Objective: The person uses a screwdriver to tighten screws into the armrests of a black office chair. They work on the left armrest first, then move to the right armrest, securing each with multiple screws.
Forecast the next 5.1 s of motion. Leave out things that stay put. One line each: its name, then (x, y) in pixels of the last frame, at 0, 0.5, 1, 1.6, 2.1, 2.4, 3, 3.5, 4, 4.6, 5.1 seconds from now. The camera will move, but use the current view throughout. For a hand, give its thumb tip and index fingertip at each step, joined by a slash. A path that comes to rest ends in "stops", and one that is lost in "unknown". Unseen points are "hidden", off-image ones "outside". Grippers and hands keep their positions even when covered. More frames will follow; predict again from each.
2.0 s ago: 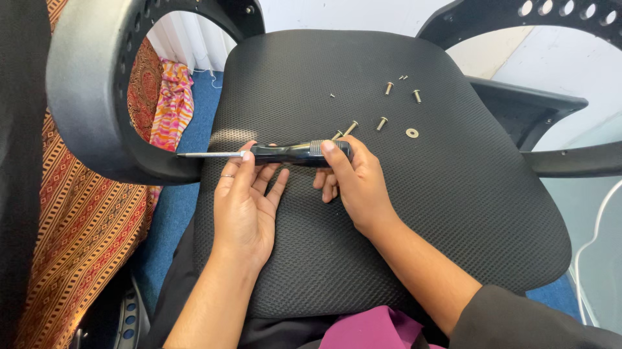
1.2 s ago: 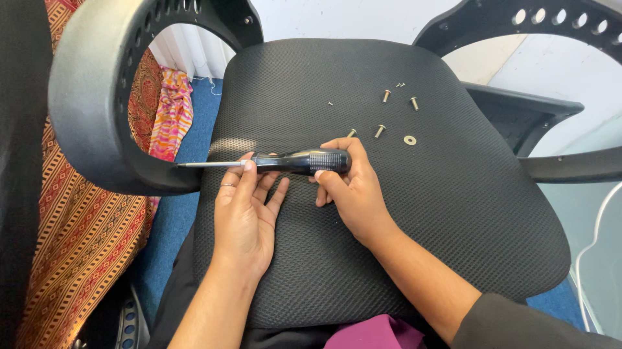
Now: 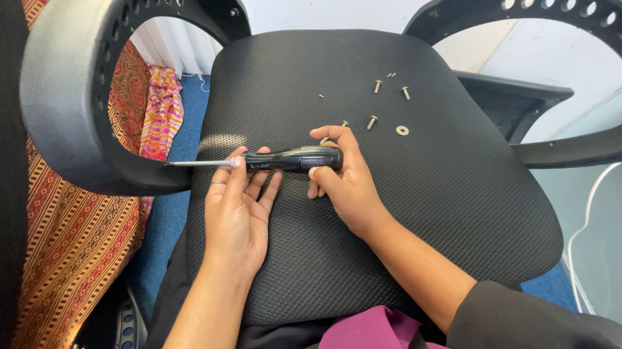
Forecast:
left hand: (236, 161)/(245, 149) (239, 160)/(245, 148) (240, 160)/(246, 150) (242, 163)/(245, 146) (248, 162)/(247, 149) (248, 166)/(246, 149) (248, 170)/(248, 148) (245, 161)/(248, 145) stops
right hand: (315, 169)/(314, 137) (312, 154)/(317, 146) (318, 151)/(312, 156) (318, 150)/(313, 156) (313, 160)/(317, 136) (319, 150)/(318, 144) (319, 149)/(315, 150) (319, 144)/(312, 155) (318, 148)/(309, 157) (319, 146)/(312, 153) (313, 155)/(310, 155)

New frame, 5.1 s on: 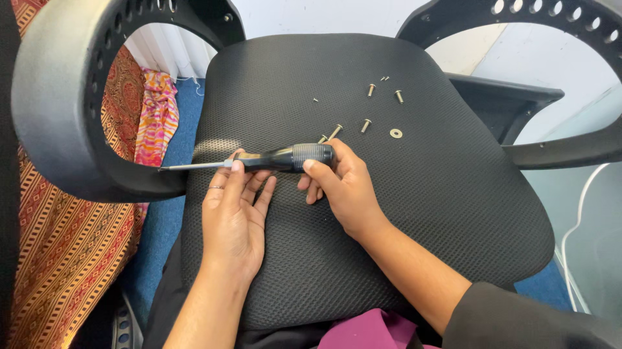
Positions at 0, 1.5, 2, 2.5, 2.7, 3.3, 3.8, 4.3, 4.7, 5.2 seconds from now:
right hand: (308, 159)/(305, 159) (309, 150)/(304, 156) (313, 156)/(308, 143) (316, 157)/(305, 139) (320, 154)/(306, 140) (322, 149)/(303, 155) (322, 143)/(301, 153) (317, 147)/(310, 156) (316, 164)/(309, 137) (314, 161)/(314, 129)

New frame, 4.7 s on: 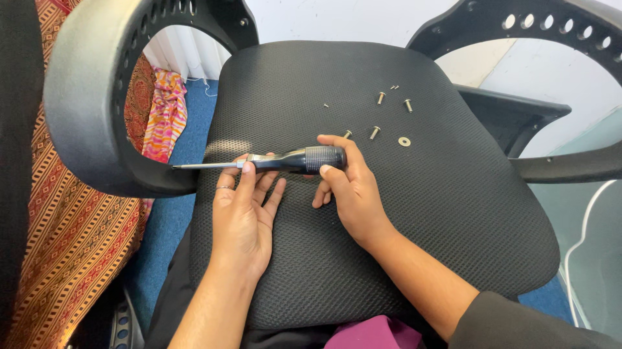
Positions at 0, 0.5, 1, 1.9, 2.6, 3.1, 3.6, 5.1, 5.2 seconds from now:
right hand: (327, 168)/(321, 142) (326, 165)/(326, 134) (321, 162)/(320, 149) (305, 178)/(306, 150) (297, 183)/(314, 146) (302, 174)/(321, 149) (308, 171)/(324, 149) (331, 152)/(318, 156) (332, 151)/(319, 160)

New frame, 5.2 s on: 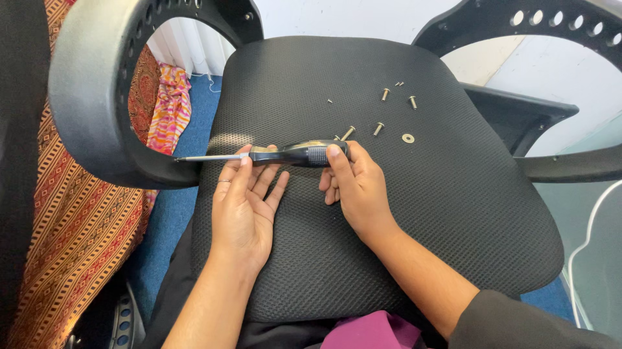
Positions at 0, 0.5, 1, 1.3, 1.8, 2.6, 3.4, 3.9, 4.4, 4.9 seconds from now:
right hand: (333, 147)/(320, 156) (338, 160)/(323, 132) (335, 145)/(320, 154) (335, 155)/(324, 135) (334, 149)/(322, 142) (339, 143)/(322, 161) (324, 163)/(328, 134) (326, 152)/(322, 147) (320, 158)/(320, 150) (318, 168)/(322, 136)

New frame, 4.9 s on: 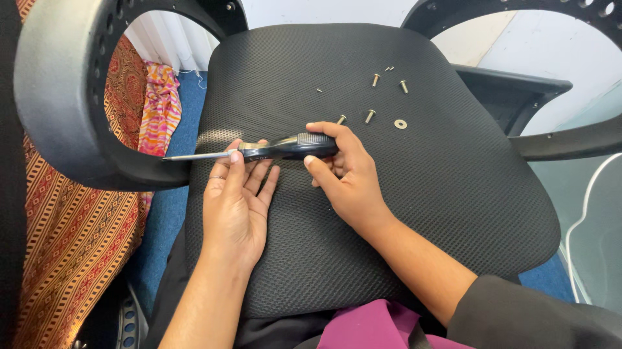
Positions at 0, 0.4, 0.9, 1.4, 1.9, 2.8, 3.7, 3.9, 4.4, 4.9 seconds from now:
right hand: (308, 160)/(311, 127) (309, 157)/(313, 130) (311, 146)/(312, 146) (306, 166)/(310, 139) (306, 161)/(314, 132) (314, 144)/(314, 153) (317, 152)/(313, 135) (315, 154)/(311, 137) (307, 167)/(312, 136) (305, 157)/(312, 138)

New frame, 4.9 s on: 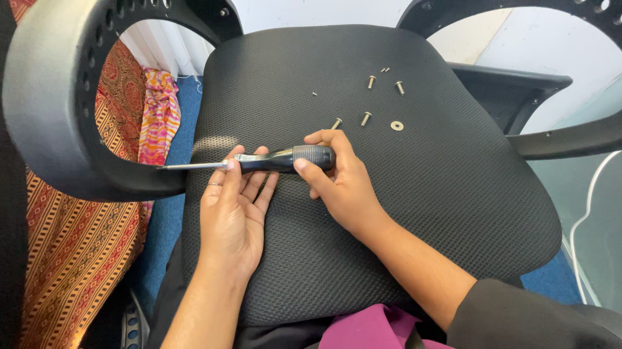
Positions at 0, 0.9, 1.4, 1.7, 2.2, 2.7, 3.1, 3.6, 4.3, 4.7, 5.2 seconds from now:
right hand: (301, 164)/(308, 144) (307, 167)/(308, 133) (306, 156)/(308, 139) (305, 163)/(307, 138) (314, 163)/(308, 134) (311, 162)/(315, 129) (311, 154)/(315, 139) (308, 170)/(306, 138) (309, 161)/(308, 148) (307, 164)/(309, 139) (306, 154)/(304, 148)

